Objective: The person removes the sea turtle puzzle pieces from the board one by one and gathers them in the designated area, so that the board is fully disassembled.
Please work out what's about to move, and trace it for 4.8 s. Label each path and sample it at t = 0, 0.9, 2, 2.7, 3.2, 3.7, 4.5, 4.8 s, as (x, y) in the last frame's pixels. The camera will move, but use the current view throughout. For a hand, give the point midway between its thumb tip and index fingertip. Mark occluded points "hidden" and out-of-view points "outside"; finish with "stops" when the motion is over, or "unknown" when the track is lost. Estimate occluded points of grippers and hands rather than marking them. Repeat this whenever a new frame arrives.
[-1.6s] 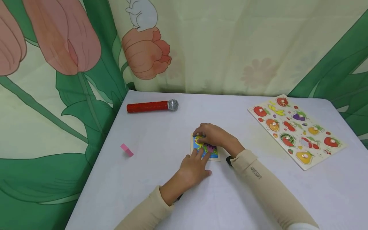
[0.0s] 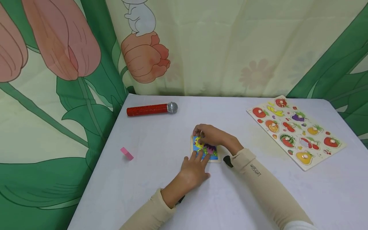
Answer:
blue puzzle piece with part of yellow turtle head: (198, 139) (222, 130) hidden hidden hidden (221, 129) stops
blue and yellow edge puzzle piece: (205, 141) (205, 141) (204, 141) (204, 140) (203, 139) (230, 130) stops
right hand: (198, 140) (224, 127) (204, 142) (204, 142) (206, 138) (231, 127) (232, 126) (218, 134)

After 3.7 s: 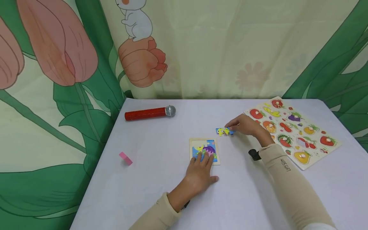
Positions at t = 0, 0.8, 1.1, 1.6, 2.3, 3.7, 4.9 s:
blue corner puzzle piece with purple tip: (211, 144) (211, 144) (211, 144) (210, 144) (211, 142) (240, 130) (240, 130)
right hand: (229, 129) (230, 128) (217, 136) (211, 145) (211, 145) (241, 128) (210, 138)

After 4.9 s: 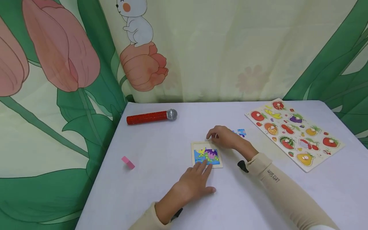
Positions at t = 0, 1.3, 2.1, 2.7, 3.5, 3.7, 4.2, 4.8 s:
blue puzzle piece with yellow turtle neck: (198, 154) (199, 153) (199, 152) (224, 145) hidden hidden hidden hidden
left hand: (213, 177) (221, 179) stops
right hand: (211, 141) (199, 155) (200, 151) (226, 143) (218, 146) (211, 151) (208, 153) (211, 148)

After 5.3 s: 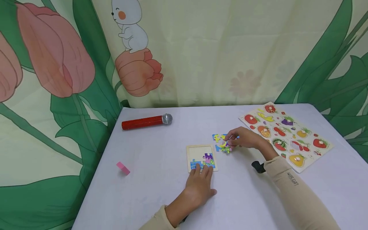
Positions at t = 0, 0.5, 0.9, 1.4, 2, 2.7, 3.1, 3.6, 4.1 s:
puzzle piece with purple turtle shell: (209, 156) (209, 156) (209, 156) (209, 156) (209, 156) (219, 147) (240, 144) stops
right hand: (229, 144) (232, 143) (231, 143) (230, 143) (211, 157) (224, 146) (244, 142) (242, 144) (242, 145)

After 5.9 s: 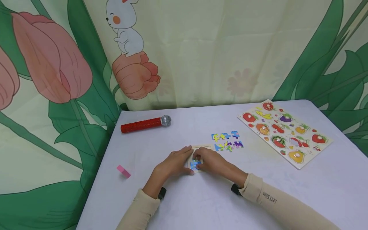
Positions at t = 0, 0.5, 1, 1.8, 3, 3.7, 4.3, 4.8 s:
blue water corner puzzle piece: (194, 164) (194, 164) (204, 157) (222, 158) hidden hidden (223, 159) (223, 159)
blue edge puzzle piece with green flipper: (202, 164) (202, 164) (202, 164) (202, 164) (201, 166) (201, 165) (211, 153) (233, 157)
right hand: (197, 165) (197, 164) (208, 155) (225, 156) (205, 166) (205, 166) (217, 152) (237, 154)

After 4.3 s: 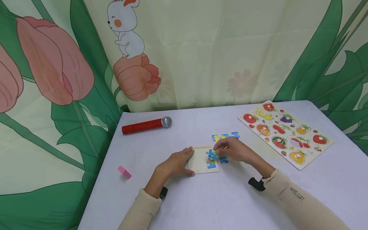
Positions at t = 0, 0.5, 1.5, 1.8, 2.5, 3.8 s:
blue edge puzzle piece with green flipper: (212, 154) (234, 157) stops
blue corner puzzle piece with pink and green: (211, 164) (211, 164) (211, 164) (211, 164) (211, 163) (225, 155)
right hand: (217, 152) (237, 155) (237, 157) (229, 158) (212, 164) (227, 151)

